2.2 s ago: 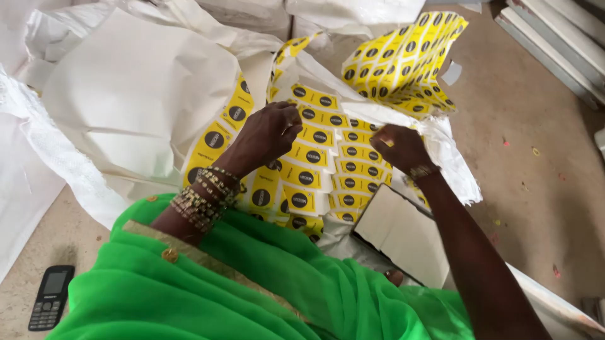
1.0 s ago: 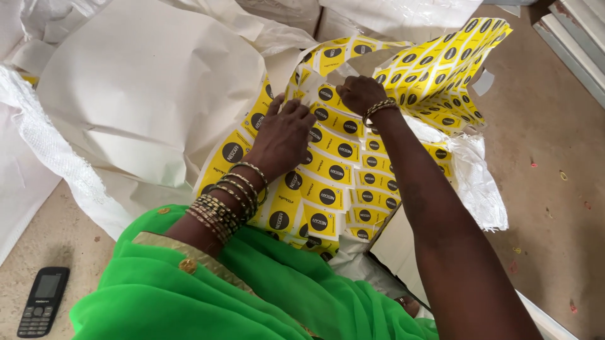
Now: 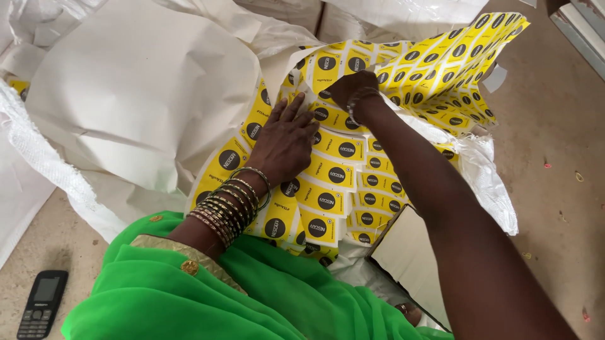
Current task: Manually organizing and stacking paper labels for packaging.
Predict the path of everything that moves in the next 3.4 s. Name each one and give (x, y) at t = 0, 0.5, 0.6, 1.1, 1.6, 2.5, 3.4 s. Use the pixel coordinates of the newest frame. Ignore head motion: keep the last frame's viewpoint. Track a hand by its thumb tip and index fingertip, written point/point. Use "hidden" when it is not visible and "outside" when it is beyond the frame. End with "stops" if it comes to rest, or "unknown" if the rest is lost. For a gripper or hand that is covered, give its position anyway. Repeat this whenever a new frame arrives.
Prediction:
left hand: (309, 140)/(316, 124) (299, 134)/(311, 108) (301, 133)/(312, 107) (302, 132)/(306, 105) (305, 129)/(311, 99) (298, 128)/(308, 99) (296, 132)/(304, 101)
right hand: (331, 93)/(340, 92) (329, 124)/(338, 134) (324, 123)/(335, 133) (312, 110)/(325, 124) (314, 124)/(322, 118) (311, 127)/(323, 120) (326, 126)/(332, 120)

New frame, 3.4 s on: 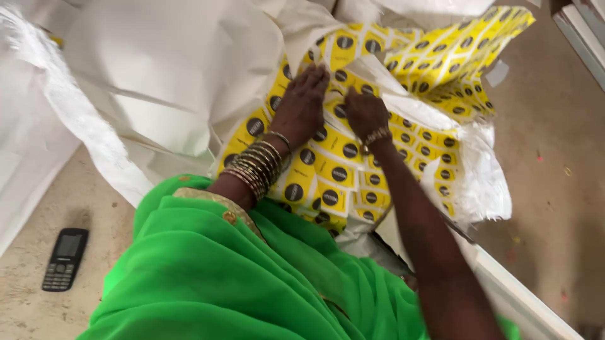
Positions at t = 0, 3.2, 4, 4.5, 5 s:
stack of yellow Nescafe labels: hidden outside outside outside (486, 259)
right hand: (342, 101)/(348, 96) outside outside outside (485, 255)/(504, 260)

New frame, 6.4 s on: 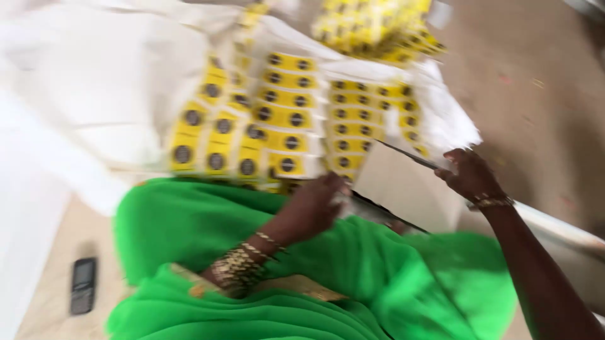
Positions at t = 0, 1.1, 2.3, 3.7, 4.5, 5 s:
stack of yellow Nescafe labels: hidden hidden hidden (343, 144) (310, 183) (305, 205)
left hand: (340, 207)/(341, 191) (240, 100)/(229, 85) (331, 85)/(330, 76) (239, 157)/(238, 139) (300, 207)/(294, 170) (270, 176)/(295, 177)
right hand: (430, 174)/(439, 158) (267, 102)/(281, 103) (353, 109)/(353, 97) (368, 122)/(373, 114) (299, 196)/(319, 172) (314, 189)/(312, 177)

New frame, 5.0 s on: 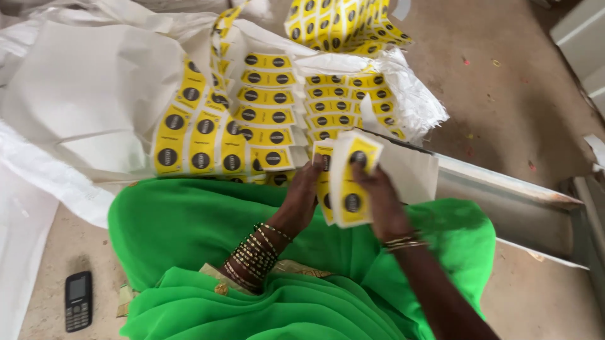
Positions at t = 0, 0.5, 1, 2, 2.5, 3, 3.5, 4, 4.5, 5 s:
stack of yellow Nescafe labels: (348, 179) (452, 213) (490, 261) (511, 273) (502, 262) (481, 259) (487, 256) (492, 269) (486, 264) (532, 266)
left hand: (317, 155)/(335, 157) (431, 226)/(441, 202) (479, 264)/(477, 224) (471, 272)/(480, 246) (478, 264)/(478, 230) (460, 260)/(468, 228) (475, 282)/(463, 209) (456, 262)/(475, 238) (456, 260)/(472, 235) (507, 261)/(539, 242)
right hand: (357, 164)/(351, 156) (458, 227)/(473, 191) (494, 288)/(531, 268) (512, 294)/(566, 263) (516, 293)/(557, 258) (491, 287)/(529, 257) (490, 288)/(539, 261) (503, 292)/(551, 268) (482, 283)/(541, 253) (524, 292)/(554, 265)

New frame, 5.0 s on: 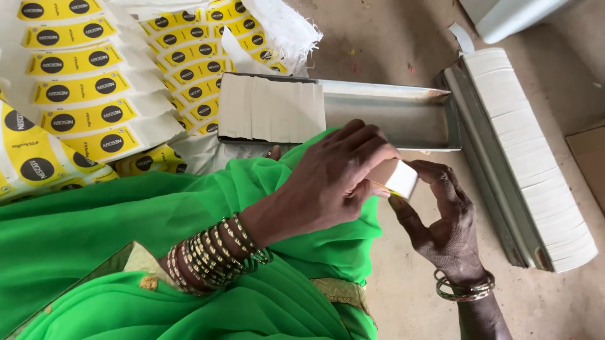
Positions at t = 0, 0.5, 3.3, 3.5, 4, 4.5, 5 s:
stack of yellow Nescafe labels: (391, 177) (350, 86) hidden hidden hidden hidden hidden
stack of yellow Nescafe labels: hidden hidden hidden hidden hidden (169, 101) (120, 81)
left hand: (367, 182)/(386, 154) (158, 81)/(135, 47) unknown
right hand: (394, 200)/(411, 167) (350, 98)/(369, 88) (106, 96)/(97, 70) (110, 117)/(99, 96) (89, 122)/(82, 112) (188, 126)/(178, 101) (131, 96)/(133, 64)

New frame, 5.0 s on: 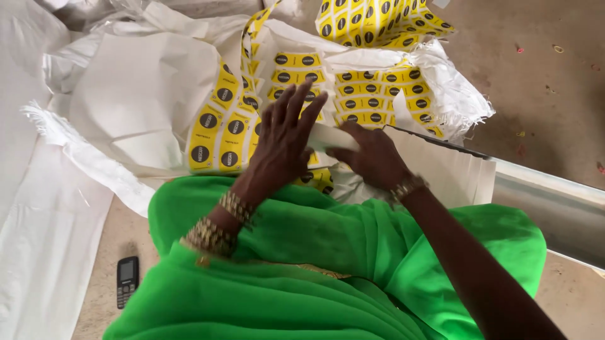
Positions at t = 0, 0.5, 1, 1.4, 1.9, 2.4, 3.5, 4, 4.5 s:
stack of yellow Nescafe labels: (331, 139) (316, 108) (299, 115) (303, 107) (331, 105) (543, 154) hidden hidden hidden
left hand: (316, 150)/(310, 98) (296, 126)/(293, 109) (283, 121)/(281, 103) (298, 112)/(286, 95) (326, 126)/(336, 109) (337, 123)/(339, 102) (249, 84)/(238, 70) (262, 90)/(240, 60) (271, 69)/(257, 39)
right hand: (331, 151)/(340, 127) (311, 118)/(320, 94) (317, 123)/(317, 100) (314, 127)/(321, 112) (367, 101)/(336, 119) (539, 148)/(563, 150) (459, 159)/(471, 149) (276, 179)/(265, 192) (296, 141)/(283, 146)

